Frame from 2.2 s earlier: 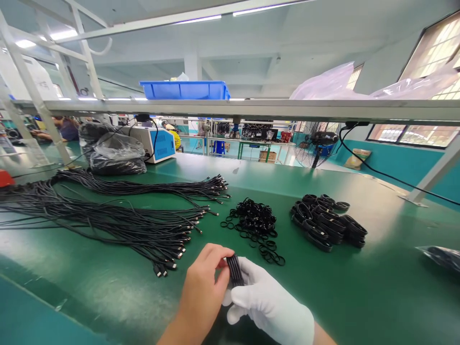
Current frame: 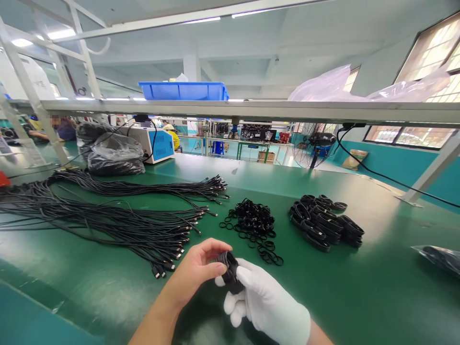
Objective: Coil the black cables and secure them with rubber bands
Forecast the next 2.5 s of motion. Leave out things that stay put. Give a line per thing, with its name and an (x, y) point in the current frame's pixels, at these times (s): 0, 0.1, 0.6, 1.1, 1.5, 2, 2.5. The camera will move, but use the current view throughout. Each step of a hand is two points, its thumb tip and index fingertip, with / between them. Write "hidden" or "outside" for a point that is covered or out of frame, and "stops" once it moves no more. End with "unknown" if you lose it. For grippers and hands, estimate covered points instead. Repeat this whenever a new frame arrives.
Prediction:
black USB cable: (231, 272) (234, 268) (224, 270) (263, 222) hidden hidden hidden
left hand: (228, 267)/(231, 250) (226, 258)/(230, 247) (224, 260)/(228, 255) (225, 251)/(221, 240) (229, 259)/(229, 260) (228, 264)/(234, 266) (156, 245)/(162, 244)
right hand: (235, 273)/(223, 270) (226, 283)/(225, 263) (226, 288)/(220, 279) (261, 229)/(261, 226) (307, 208)/(313, 205) (295, 209)/(295, 200) (234, 265)/(234, 252)

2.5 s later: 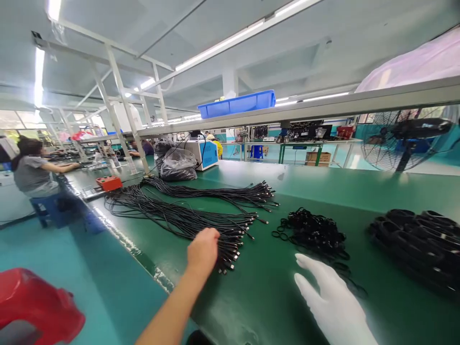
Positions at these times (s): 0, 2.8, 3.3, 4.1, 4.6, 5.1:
black USB cable: hidden (345, 294) (332, 330) (339, 288) (329, 324) (336, 309)
left hand: (219, 239)/(222, 240) (282, 272)/(280, 287) (305, 297)/(299, 302) (282, 288)/(284, 295) (304, 298)/(300, 300) (282, 281)/(286, 296)
right hand: (300, 275)/(296, 261) (366, 269)/(339, 265) (338, 310)/(293, 300) (364, 262)/(337, 255) (325, 299)/(292, 287) (374, 294)/(340, 285)

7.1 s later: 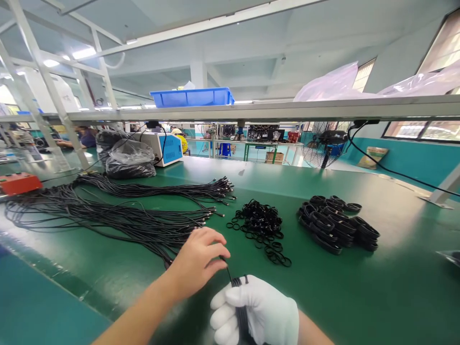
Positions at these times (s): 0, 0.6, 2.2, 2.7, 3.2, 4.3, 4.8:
black USB cable: (241, 312) (251, 306) (258, 320) (246, 311) (246, 290) (241, 288) (242, 285)
left hand: (226, 268)/(230, 269) (242, 283)/(236, 280) (250, 309)/(267, 306) (233, 289)/(253, 294) (233, 281)/(250, 285) (226, 280)/(242, 283) (229, 277)/(243, 270)
right hand: (228, 294)/(215, 306) (250, 306)/(230, 324) unknown

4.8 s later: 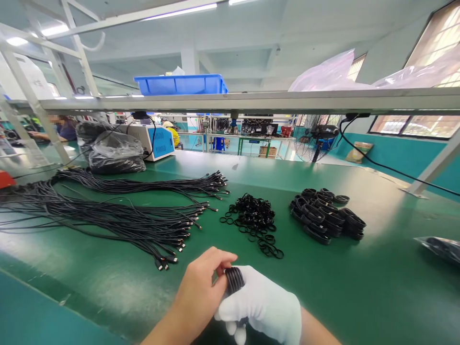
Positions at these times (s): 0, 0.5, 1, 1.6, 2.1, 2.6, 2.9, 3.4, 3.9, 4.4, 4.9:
black USB cable: (234, 282) (234, 283) (255, 276) (254, 260) (254, 267) (240, 281) (250, 268) (260, 278) (260, 275) (247, 278) (241, 277)
black rubber band: hidden hidden hidden (238, 271) (234, 288) (247, 304) (237, 268) (250, 297) hidden hidden hidden
left hand: (221, 274)/(235, 266) (221, 272)/(229, 272) (256, 237)/(253, 233) (240, 265)/(235, 276) (228, 287)/(230, 288) (242, 309)/(247, 277) (231, 272)/(233, 281) (233, 297)/(245, 312) (252, 270)/(248, 269) (233, 269)/(252, 259) (231, 258)/(244, 257)
right hand: (222, 319)/(225, 313) (222, 317)/(225, 303) (246, 293)/(231, 276) (246, 268)/(247, 260) (244, 279)/(239, 259) (232, 310)/(242, 242) (240, 290)/(234, 262) (253, 316)/(239, 270) (259, 310)/(243, 272) (248, 296)/(230, 290) (246, 262)/(228, 294)

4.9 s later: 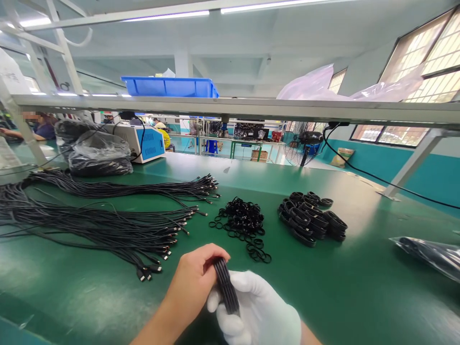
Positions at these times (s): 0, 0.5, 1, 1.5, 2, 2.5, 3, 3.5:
black USB cable: (226, 286) (220, 279) (223, 275) (222, 276) (220, 280) (221, 276) (223, 273) (227, 277)
left hand: (217, 265)/(230, 265) (222, 258)/(223, 253) (218, 260)/(214, 270) (226, 275)/(220, 284) (205, 273)/(221, 264) (208, 266)/(221, 262) (214, 281)/(218, 289) (209, 274)/(214, 274)
right hand: (232, 270)/(212, 306) (226, 264)/(210, 269) (220, 287)/(213, 264) (214, 298)/(212, 275) (214, 319)/(209, 275) (215, 311)/(207, 272) (216, 299)/(213, 270) (229, 289)/(216, 271)

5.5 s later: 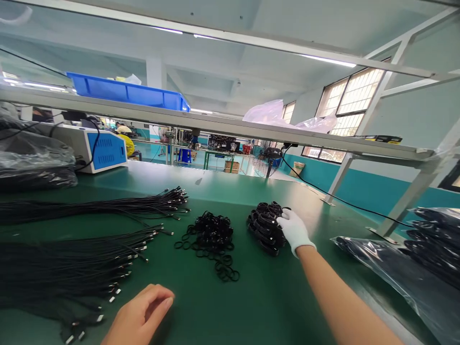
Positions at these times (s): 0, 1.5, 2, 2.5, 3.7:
black USB cable: hidden hidden hidden (168, 335) (225, 299)
right hand: (276, 213)/(278, 209) (173, 317)/(165, 299) (176, 297)/(171, 291) outside (241, 236)/(229, 231)

